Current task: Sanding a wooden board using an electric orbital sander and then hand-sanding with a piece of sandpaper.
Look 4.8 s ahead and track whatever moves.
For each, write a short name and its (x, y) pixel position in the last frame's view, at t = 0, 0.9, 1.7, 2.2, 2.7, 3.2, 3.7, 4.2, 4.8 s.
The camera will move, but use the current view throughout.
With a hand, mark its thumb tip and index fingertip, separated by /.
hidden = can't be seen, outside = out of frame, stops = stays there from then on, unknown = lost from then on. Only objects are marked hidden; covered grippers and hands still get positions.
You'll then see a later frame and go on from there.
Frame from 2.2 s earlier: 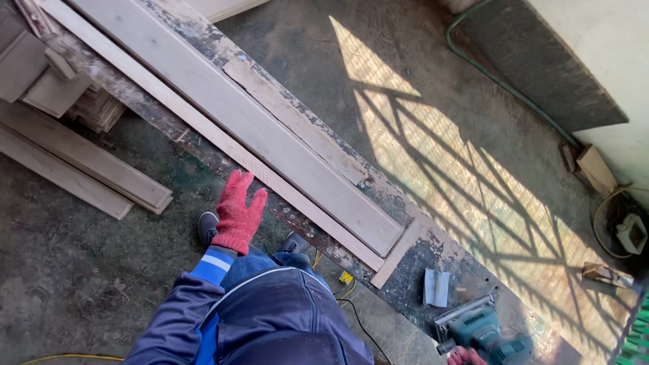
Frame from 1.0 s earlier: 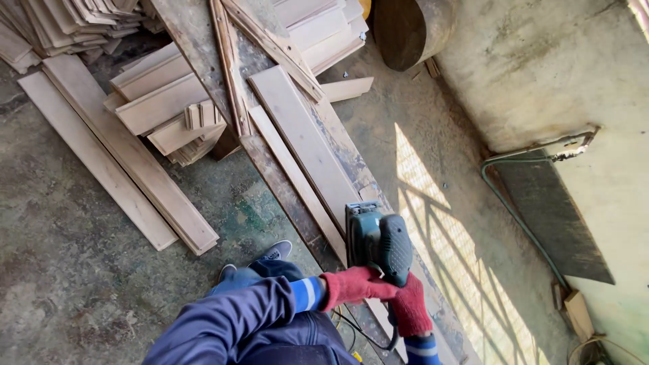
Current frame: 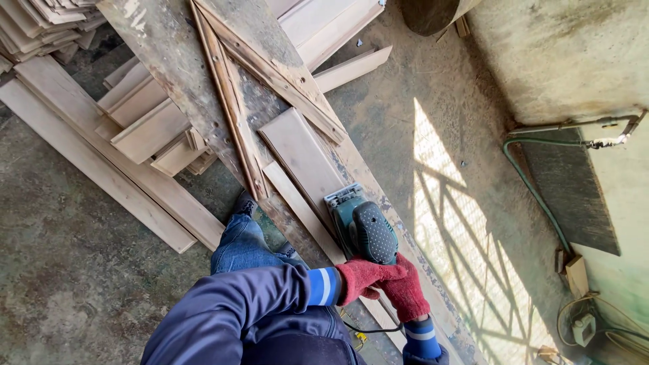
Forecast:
teal electric orbital sander: (364, 226) (318, 143) (318, 135) (306, 152) (322, 171) (373, 219) (399, 255) (398, 260) (376, 226)
left hand: (400, 273)/(397, 276) (357, 178)/(350, 182) (353, 168)/(346, 173) (343, 188)/(338, 187) (356, 209)/(348, 208) (398, 266)/(390, 270) (366, 195)/(362, 186) (347, 178)/(342, 165) (350, 263)/(342, 261)
right hand: (375, 275)/(379, 259) (321, 181)/(330, 174) (324, 174)/(335, 168) (319, 188)/(327, 183) (329, 218)/(336, 204) (367, 266)/(375, 258) (387, 293)/(393, 292) (386, 299)/(392, 297) (369, 267)/(377, 261)

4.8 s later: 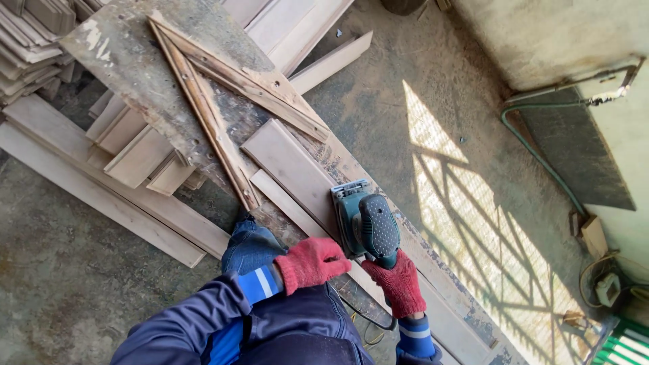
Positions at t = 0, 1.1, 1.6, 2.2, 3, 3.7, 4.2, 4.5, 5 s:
teal electric orbital sander: (368, 223) (285, 155) (307, 153) (295, 155) (317, 176) (373, 232) (354, 208) (322, 182) (278, 139)
left hand: (346, 264)/(338, 262) (323, 194)/(335, 196) (342, 187)/(347, 195) (333, 184)/(335, 194) (252, 160)/(247, 150) (247, 154)/(243, 144) (249, 157)/(245, 148) (255, 158)/(252, 147) (258, 159)/(255, 149)
right hand: (366, 265)/(374, 257) (292, 195)/(305, 187) (313, 188)/(317, 186) (316, 188)/(319, 189) (313, 212)/(326, 220) (367, 271)/(378, 263) (352, 250)/(361, 240) (316, 221)/(331, 231) (275, 176)/(291, 186)

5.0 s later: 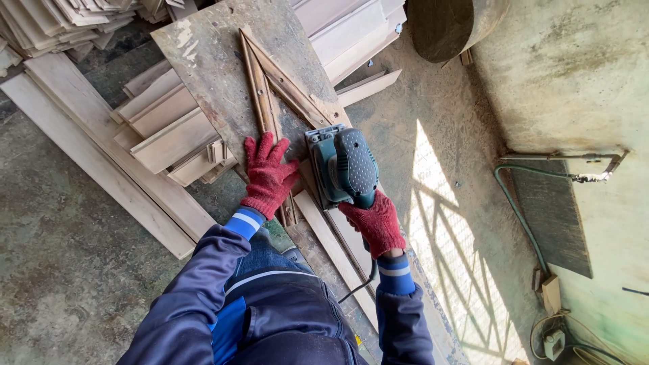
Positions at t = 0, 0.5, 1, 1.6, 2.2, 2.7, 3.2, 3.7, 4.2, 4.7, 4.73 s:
teal electric orbital sander: (345, 167) (322, 163) (347, 169) (375, 231) (368, 214) (344, 163) (326, 167) (357, 221) (394, 280) (387, 254) (384, 250)
left hand: (298, 173)/(298, 163) (280, 158)/(276, 151) (286, 164)/(282, 154) (290, 161)/(284, 160) (292, 166)/(288, 163) (288, 167)/(290, 159) (277, 157)/(277, 148) (278, 157)/(277, 148) (278, 158)/(277, 150) stops
right hand: (335, 202)/(347, 214) (318, 194)/(335, 194) (332, 202)/(345, 215) (363, 268)/(371, 264) (355, 250)/(365, 254) (328, 198)/(342, 208) (316, 202)/(336, 198) (345, 259)/(355, 256) (378, 313)/(386, 313) (374, 292)/(381, 289) (372, 289)/(380, 285)

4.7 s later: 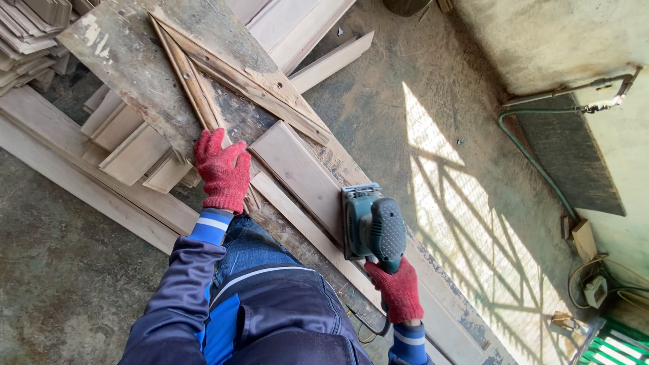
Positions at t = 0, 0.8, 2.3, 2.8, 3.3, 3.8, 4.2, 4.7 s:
teal electric orbital sander: (375, 225) (320, 148) (291, 154) (321, 144) (337, 201) (375, 236) (357, 209) (318, 156)
left hand: (248, 154)/(244, 148) (244, 159)/(240, 149) (342, 169)/(327, 173) (364, 167)/(353, 174) (386, 222)/(362, 223) (413, 273)/(398, 266) (397, 233)/(377, 231) (360, 178)/(342, 182)
right hand: (367, 266)/(377, 261) (310, 185)/(325, 197) (315, 192)/(323, 179) (335, 183)/(350, 181) (360, 253)/(364, 218) (386, 279)/(393, 262) (374, 258)/(376, 255) (333, 197)/(338, 185)

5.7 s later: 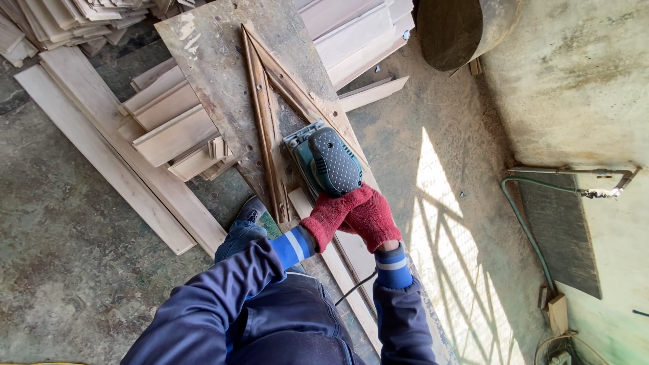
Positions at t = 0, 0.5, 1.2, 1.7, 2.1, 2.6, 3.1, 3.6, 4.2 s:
teal electric orbital sander: (327, 161) (350, 192) (347, 163) (365, 218) (356, 241) (327, 195) (342, 230) (397, 315) (410, 333)
left hand: (368, 189)/(349, 192) (389, 225)/(368, 227) (389, 191)/(369, 195) (402, 256)/(377, 252) (389, 278)/(368, 272) (358, 230)/(354, 229) (379, 263)/(370, 259) (433, 352)/(406, 332) outside
right hand: (342, 194)/(345, 195) (357, 237)/(364, 230) (359, 204)/(365, 201) (371, 267)/(378, 260) (363, 281)/(368, 275) (334, 243)/(348, 221) (358, 272)/(371, 248) outside/(405, 347) outside/(412, 363)

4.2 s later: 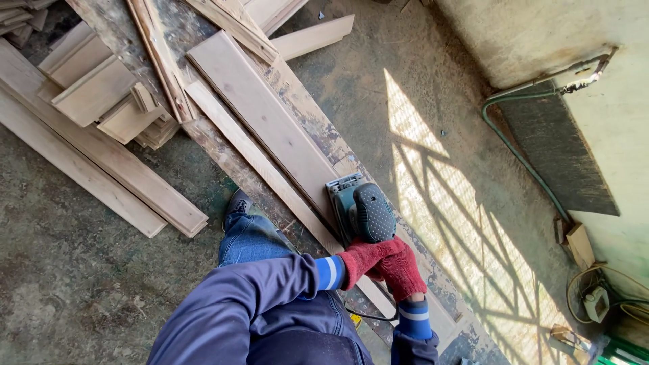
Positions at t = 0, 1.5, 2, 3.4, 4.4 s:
teal electric orbital sander: (364, 211) (293, 136) (352, 195) (299, 165) (343, 189)
left hand: (410, 247)/(387, 247) (333, 158)/(321, 166) (388, 224)/(368, 225) (342, 185)/(321, 187) (380, 218)/(360, 221)
right hand: (369, 250)/(376, 244) (310, 170)/(319, 177) (357, 226)/(364, 234) (313, 213)/(318, 203) (345, 231)/(353, 228)

